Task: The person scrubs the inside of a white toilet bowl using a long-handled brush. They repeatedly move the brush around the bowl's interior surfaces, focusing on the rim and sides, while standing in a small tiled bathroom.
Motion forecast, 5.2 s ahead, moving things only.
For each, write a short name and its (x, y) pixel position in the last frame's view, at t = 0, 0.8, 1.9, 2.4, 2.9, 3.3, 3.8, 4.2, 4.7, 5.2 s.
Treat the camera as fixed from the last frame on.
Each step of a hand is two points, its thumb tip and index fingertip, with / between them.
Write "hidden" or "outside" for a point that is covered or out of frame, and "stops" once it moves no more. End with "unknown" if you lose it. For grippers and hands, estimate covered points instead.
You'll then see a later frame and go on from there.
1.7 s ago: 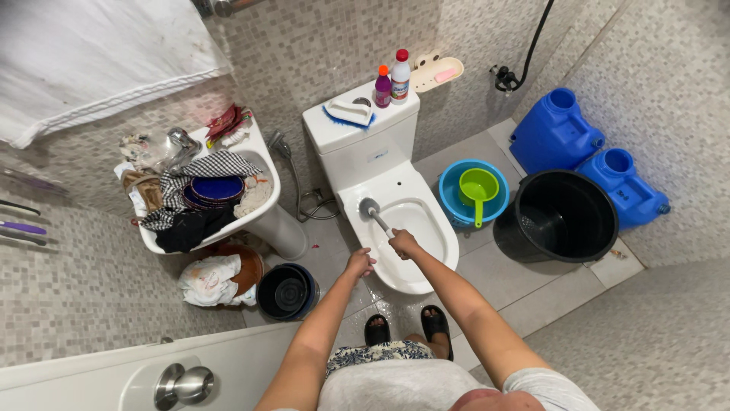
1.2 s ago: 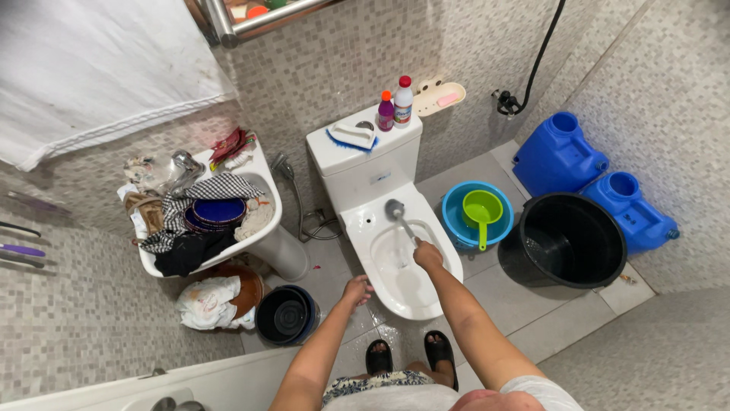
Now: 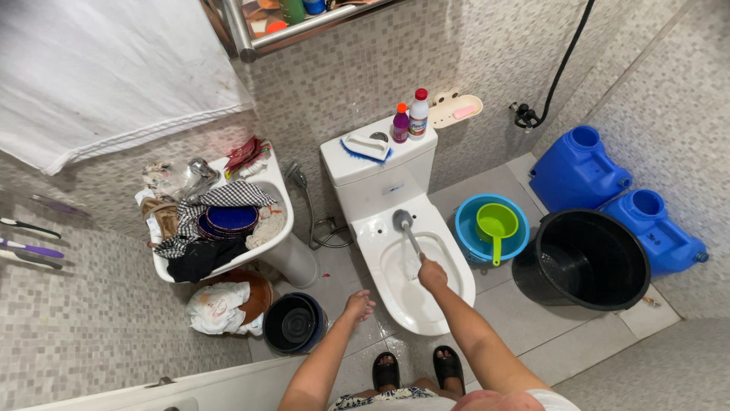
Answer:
grey long-handled toilet brush: (409, 234) (405, 244) (387, 248) (396, 248) (420, 248) (423, 245) (429, 218) (445, 242) (441, 218) (440, 211)
left hand: (370, 294)/(373, 285) (375, 303)/(377, 292) (374, 301)/(376, 289) (373, 299)/(375, 289) (376, 305)/(379, 294) (375, 304)/(378, 293) (367, 311)/(370, 297) (383, 299)/(385, 287) (392, 287)/(393, 275) (391, 285)/(391, 273)
right hand: (426, 264)/(420, 248) (420, 275)/(414, 258) (409, 275)/(397, 258) (427, 281)/(413, 260) (435, 283)/(429, 261) (441, 275)/(434, 256) (439, 242)/(436, 225) (458, 276)/(455, 256) (451, 245)/(447, 228) (452, 233)/(447, 217)

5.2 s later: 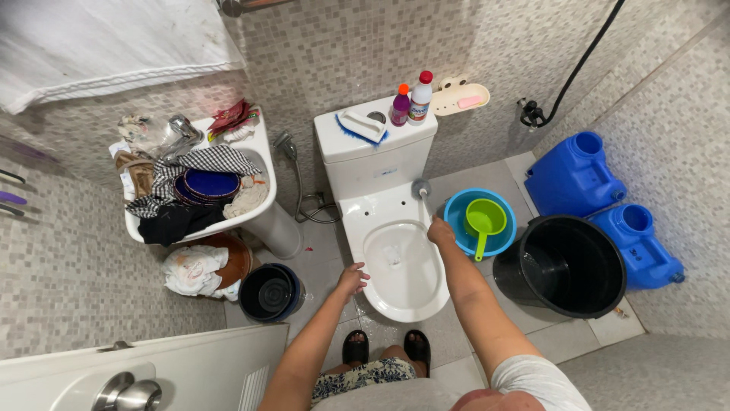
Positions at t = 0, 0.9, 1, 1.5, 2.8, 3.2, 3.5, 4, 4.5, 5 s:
grey long-handled toilet brush: (425, 202) (417, 270) (415, 273) (403, 253) (407, 252) (384, 270) (386, 279) (409, 256) (386, 256) (373, 284)
left hand: (364, 270)/(366, 258) (379, 287)/(384, 275) (377, 288)/(382, 276) (355, 289)/(359, 278) (360, 285)/(365, 274) (364, 288)/(368, 277) (368, 286)/(374, 276) (364, 285)/(368, 274) (362, 290)/(368, 278) (359, 292)/(367, 280)
right hand: (434, 226)/(431, 209) (433, 310)/(432, 284) (424, 304)/(426, 279) (403, 280)/(408, 280) (399, 276)/(400, 280) (400, 299)/(399, 292) (409, 304)/(404, 292) (413, 284)/(419, 273) (387, 280)/(392, 277) (376, 311)/(376, 307)

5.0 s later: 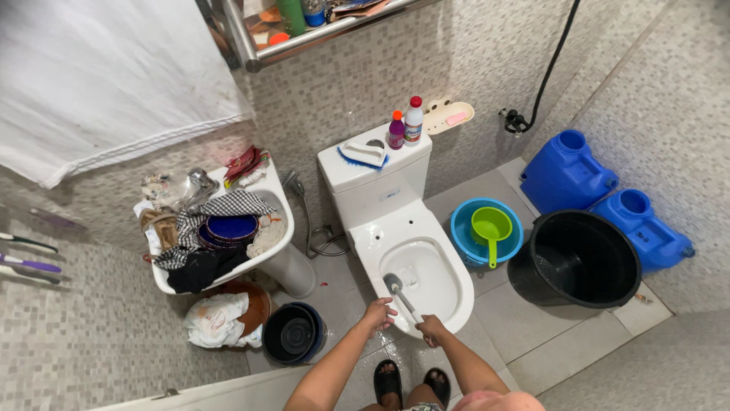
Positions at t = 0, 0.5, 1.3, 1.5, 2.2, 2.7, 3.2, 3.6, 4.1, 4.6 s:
grey long-handled toilet brush: (403, 298) (449, 305) (468, 309) (457, 325) (455, 326) (456, 321) (441, 329) (421, 330) (433, 329) (452, 314)
left hand: (392, 306)/(396, 294) (402, 314)/(407, 302) (421, 350)/(423, 336) (423, 354)/(424, 341) (421, 344)/(423, 330) (420, 324)/(424, 309) (397, 311)/(402, 295) (393, 319)/(398, 302) (388, 304)/(391, 289) (362, 239)/(361, 216)
right hand: (411, 323)/(410, 320) (459, 325)/(458, 322) (479, 331)/(477, 327) (466, 347)/(464, 343) (466, 350)/(463, 344) (465, 347)/(465, 343) (451, 349)/(452, 348) (431, 353)/(426, 347) (446, 351)/(441, 342) (465, 334)/(462, 329)

